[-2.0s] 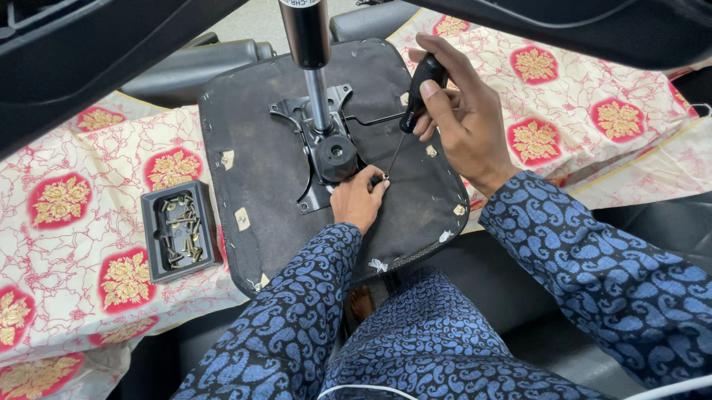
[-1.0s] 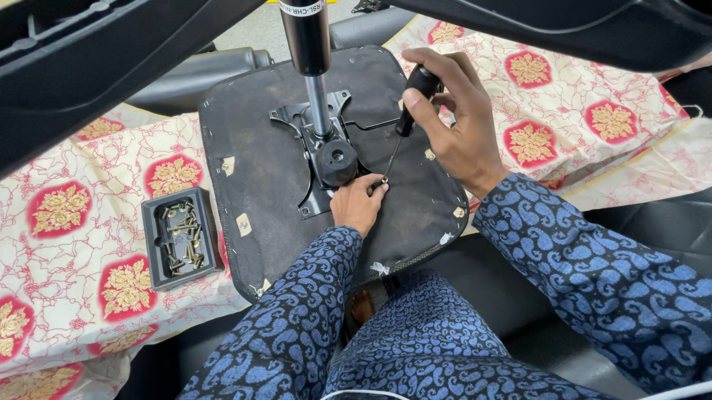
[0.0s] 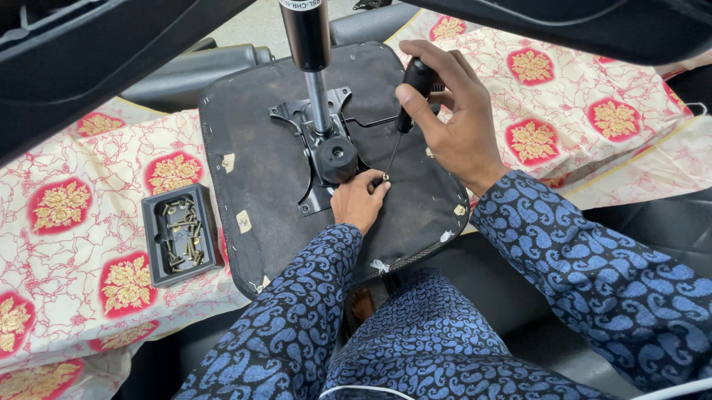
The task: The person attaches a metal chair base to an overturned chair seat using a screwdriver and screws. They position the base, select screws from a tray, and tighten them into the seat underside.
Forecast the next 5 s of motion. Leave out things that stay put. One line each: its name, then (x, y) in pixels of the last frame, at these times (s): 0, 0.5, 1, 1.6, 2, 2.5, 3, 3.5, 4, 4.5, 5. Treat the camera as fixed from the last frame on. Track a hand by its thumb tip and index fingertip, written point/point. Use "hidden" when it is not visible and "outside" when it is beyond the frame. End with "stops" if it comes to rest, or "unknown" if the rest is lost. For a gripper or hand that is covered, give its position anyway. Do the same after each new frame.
right hand: (403, 92)/(409, 43) (402, 89)/(407, 41) (400, 89)/(407, 46) (407, 82)/(406, 35) (397, 83)/(396, 43) (404, 83)/(404, 41) (405, 78)/(402, 35) (402, 77)/(402, 32) (404, 77)/(404, 33) (400, 80)/(399, 40) (397, 79)/(396, 40)

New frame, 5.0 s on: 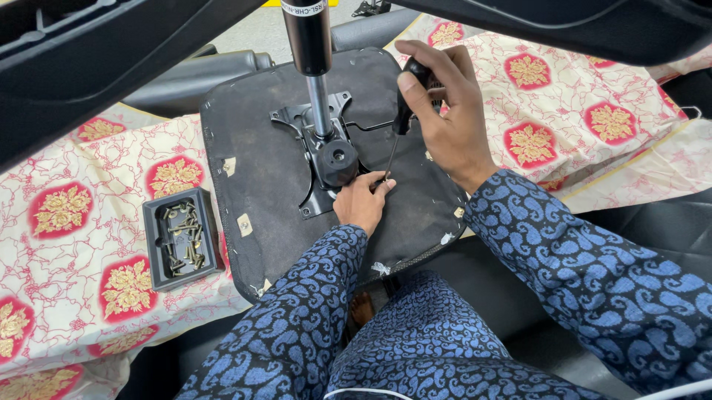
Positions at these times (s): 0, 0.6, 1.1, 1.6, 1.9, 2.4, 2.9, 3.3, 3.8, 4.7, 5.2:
right hand: (401, 83)/(401, 46) (404, 83)/(401, 48) (396, 86)/(399, 59) (394, 86)/(403, 56) (410, 80)/(406, 43) (411, 81)/(403, 44) (410, 80)/(406, 42) (395, 89)/(398, 61) (391, 92)/(399, 61) (415, 86)/(411, 49) (411, 82)/(409, 50)

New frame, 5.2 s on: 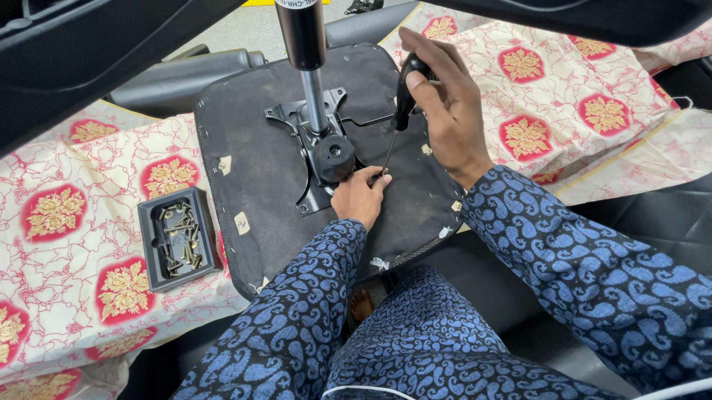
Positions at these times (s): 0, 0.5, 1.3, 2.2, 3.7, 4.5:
right hand: (405, 75)/(403, 43) (408, 80)/(404, 47) (400, 80)/(397, 41) (399, 74)/(400, 41) (392, 83)/(394, 53) (397, 77)/(395, 47)

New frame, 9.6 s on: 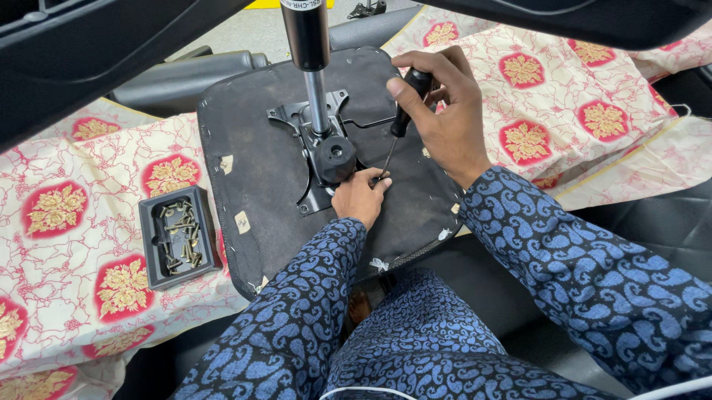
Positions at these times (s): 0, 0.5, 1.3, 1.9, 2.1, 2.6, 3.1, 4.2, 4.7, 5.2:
right hand: (395, 82)/(396, 59) (394, 86)/(395, 58) (405, 78)/(396, 52) (404, 77)/(397, 47) (406, 77)/(402, 37) (408, 78)/(401, 44) (409, 78)/(401, 46) (404, 79)/(401, 47) stops

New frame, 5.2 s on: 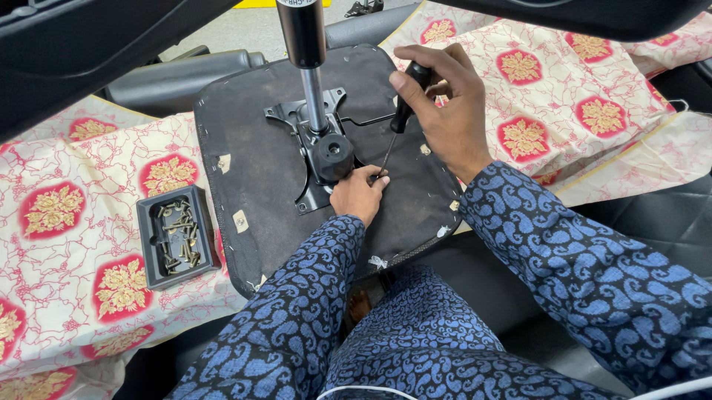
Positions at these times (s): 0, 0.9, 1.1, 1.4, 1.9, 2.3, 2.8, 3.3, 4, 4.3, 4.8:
right hand: (397, 79)/(398, 49) (407, 77)/(402, 39) (397, 81)/(397, 55) (410, 72)/(400, 36) (408, 70)/(397, 41) (403, 74)/(396, 48) (394, 78)/(393, 55) (395, 79)/(395, 51) (392, 81)/(395, 58) (413, 69)/(401, 41) (403, 69)/(396, 49)

